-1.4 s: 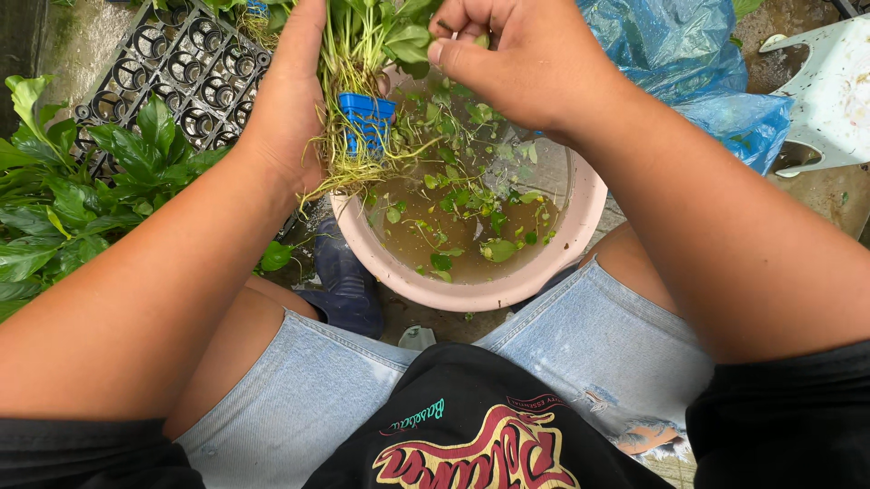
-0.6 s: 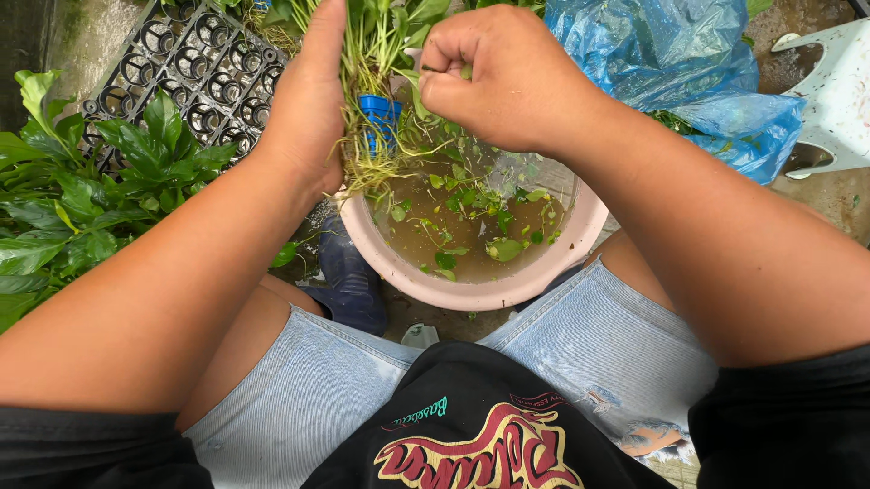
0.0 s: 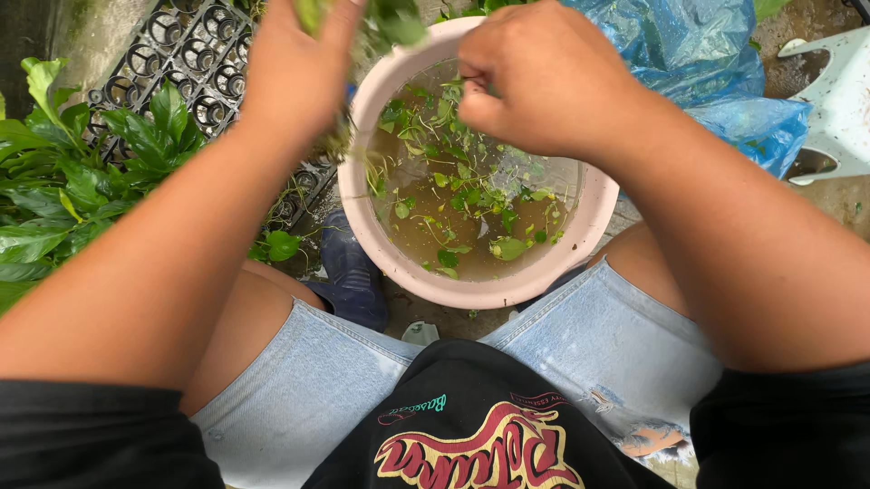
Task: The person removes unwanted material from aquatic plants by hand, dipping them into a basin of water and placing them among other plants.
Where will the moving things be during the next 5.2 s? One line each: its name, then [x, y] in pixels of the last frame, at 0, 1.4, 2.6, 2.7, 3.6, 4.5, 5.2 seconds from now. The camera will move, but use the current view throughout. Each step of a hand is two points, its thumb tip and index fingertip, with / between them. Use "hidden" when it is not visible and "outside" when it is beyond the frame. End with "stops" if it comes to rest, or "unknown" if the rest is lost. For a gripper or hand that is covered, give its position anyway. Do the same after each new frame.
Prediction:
leafy aquatic plant in blue net pot: [340, 34] [379, 60] [394, 51] [391, 39] [391, 55] [371, 45] [408, 66]
left hand: outside/[335, 9] outside/[428, 44] outside/[384, 77] [407, 5]/[403, 41] outside/[368, 33] outside/[369, 43] [382, 11]/[386, 30]
right hand: [479, 92]/[498, 94] [424, 82]/[414, 50] [419, 70]/[439, 79] [442, 58]/[466, 67] [431, 64]/[407, 41] [423, 75]/[425, 90] [437, 51]/[439, 45]

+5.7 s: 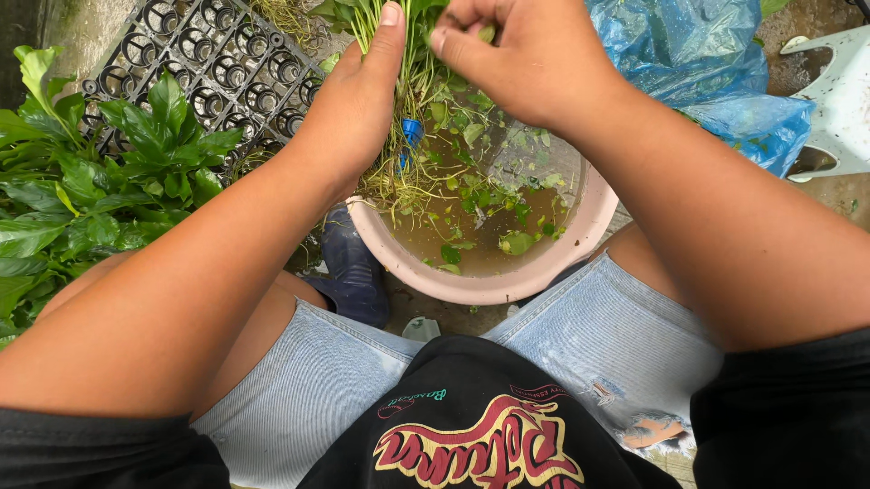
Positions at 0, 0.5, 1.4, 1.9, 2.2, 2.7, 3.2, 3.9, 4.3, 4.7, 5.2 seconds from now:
leafy aquatic plant in blue net pot: [413, 68] [394, 49] [396, 33] [400, 40] [381, 37] [401, 49] [379, 54] [364, 51] [404, 50] [392, 47] [386, 45]
left hand: [390, 9]/[365, 38] outside/[385, 30] [411, 52]/[418, 49] [391, 20]/[434, 40] [373, 22]/[404, 49] [386, 3]/[389, 19] [343, 3]/[360, 16] [340, 3]/[342, 40] [393, 28]/[401, 41] [375, 18]/[388, 30] [351, 13]/[375, 27]
right hand: [437, 41]/[448, 54] [428, 48]/[426, 45] [427, 12]/[447, 32] [443, 10]/[454, 12] [411, 39]/[423, 39] [411, 51]/[418, 60] unknown

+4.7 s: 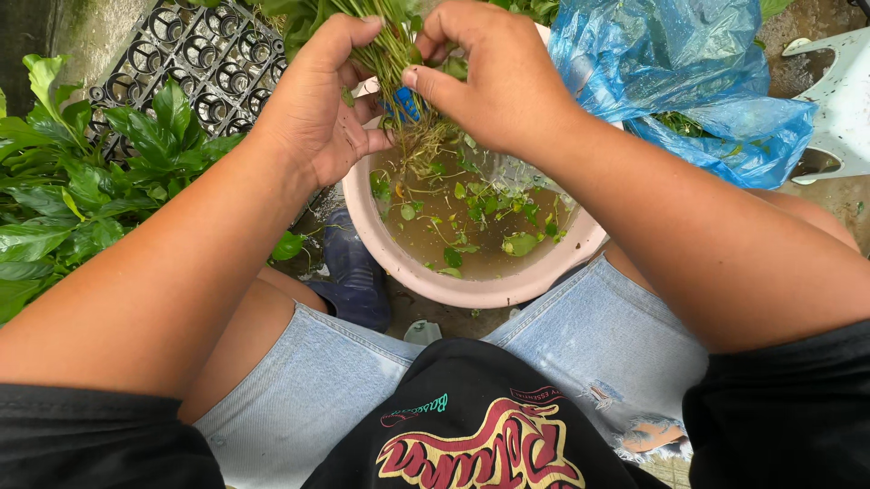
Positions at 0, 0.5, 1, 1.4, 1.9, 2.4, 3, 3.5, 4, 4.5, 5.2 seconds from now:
leafy aquatic plant in blue net pot: [390, 54] [384, 53] [390, 54] [353, 50] [386, 66] [388, 72] [376, 77] [422, 188] [428, 169] [438, 139] [426, 81]
left hand: [373, 27]/[386, 38] [349, 22]/[373, 36] [357, 21]/[386, 35] [324, 2]/[353, 14] [381, 41]/[395, 53] [388, 61]/[392, 72] [412, 74]/[403, 90] [454, 211]/[453, 214] [457, 171]/[426, 188] [469, 145]/[433, 169] [451, 41]/[487, 67]
right hand: [411, 75]/[424, 56] [411, 71]/[426, 76] [411, 56]/[414, 35] [443, 74]/[421, 59] [406, 93]/[396, 75] [422, 105]/[422, 98] [428, 99]/[430, 100] [462, 215]/[460, 227] [495, 236]/[477, 224] [481, 171]/[476, 171] [559, 143]/[587, 130]

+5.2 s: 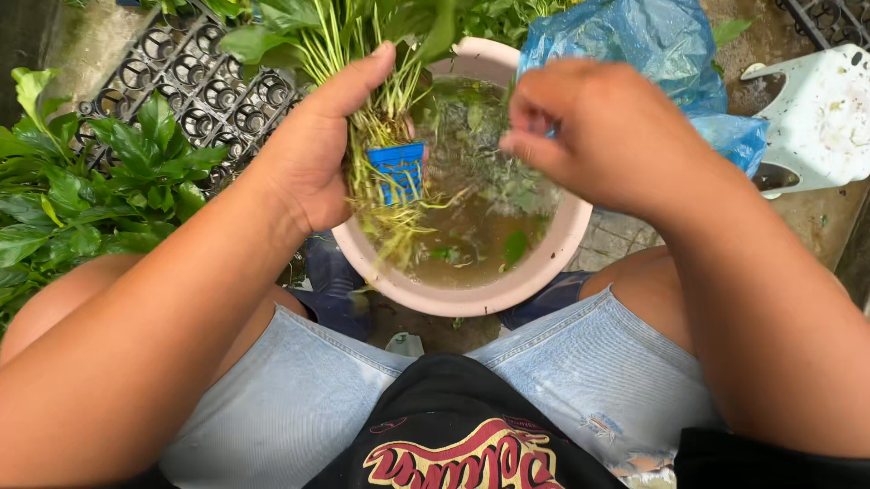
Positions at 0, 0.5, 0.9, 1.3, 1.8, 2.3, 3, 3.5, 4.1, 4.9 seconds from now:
leafy aquatic plant in blue net pot: [378, 92] [404, 81] [358, 58] [377, 67] [349, 50] [332, 36] [367, 50] [348, 46] [331, 45] [376, 76]
left hand: [396, 55]/[436, 81] [420, 31]/[440, 68] [368, 12]/[397, 45] [395, 23]/[411, 70] outside/[381, 37] outside/[359, 20] outside/[389, 35] outside/[379, 33] outside/[351, 35] [364, 8]/[439, 35]
right hand: [510, 152]/[533, 139] [482, 113]/[503, 109] [485, 136]/[496, 116] [457, 112]/[466, 91] [435, 109]/[441, 79] [443, 130]/[425, 104] [448, 124]/[462, 127] [445, 74]/[436, 64] [446, 107]/[425, 70] [405, 105]/[411, 113]

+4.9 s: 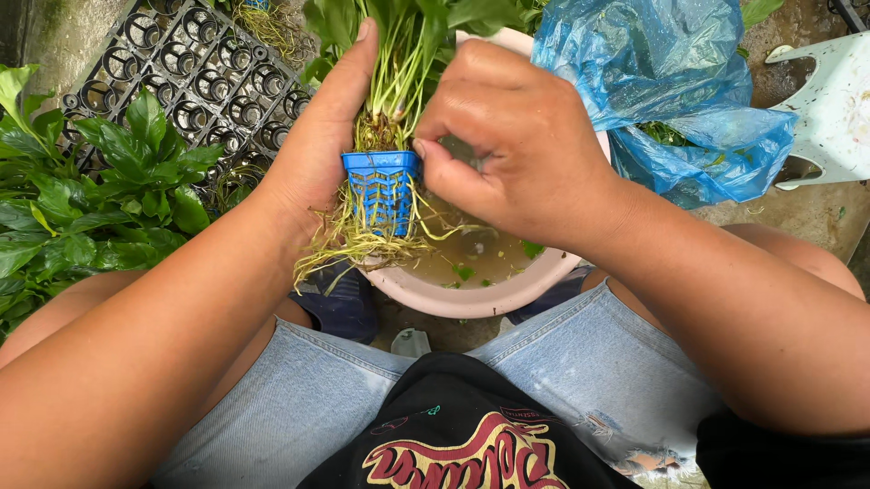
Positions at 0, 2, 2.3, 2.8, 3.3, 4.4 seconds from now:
leafy aquatic plant in blue net pot: hidden hidden outside [31, 156] outside outside
left hand: [374, 24]/[458, 50] [128, 144]/[124, 146] [161, 207]/[152, 195] [67, 209]/[84, 204] [41, 220]/[65, 215] [64, 208]/[86, 202]

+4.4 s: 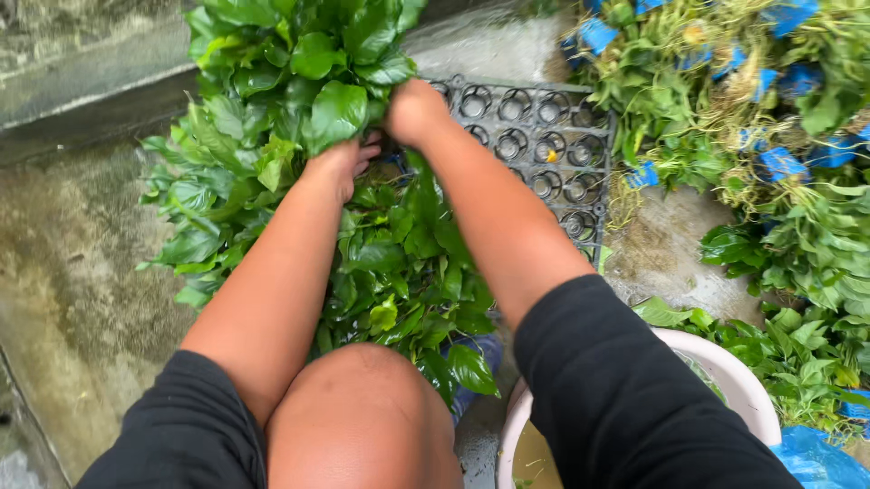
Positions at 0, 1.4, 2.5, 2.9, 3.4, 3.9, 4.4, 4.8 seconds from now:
leafy aquatic plant in blue net pot: [351, 75] [386, 48] hidden hidden hidden hidden hidden hidden
long-leaved aquatic plant in blue net pot: hidden [727, 98] outside outside outside outside outside outside
left hand: [359, 126]/[365, 128] [758, 56]/[726, 98] outside outside outside outside outside outside
right hand: [395, 109]/[397, 104] [740, 119]/[771, 84] outside outside outside outside outside outside

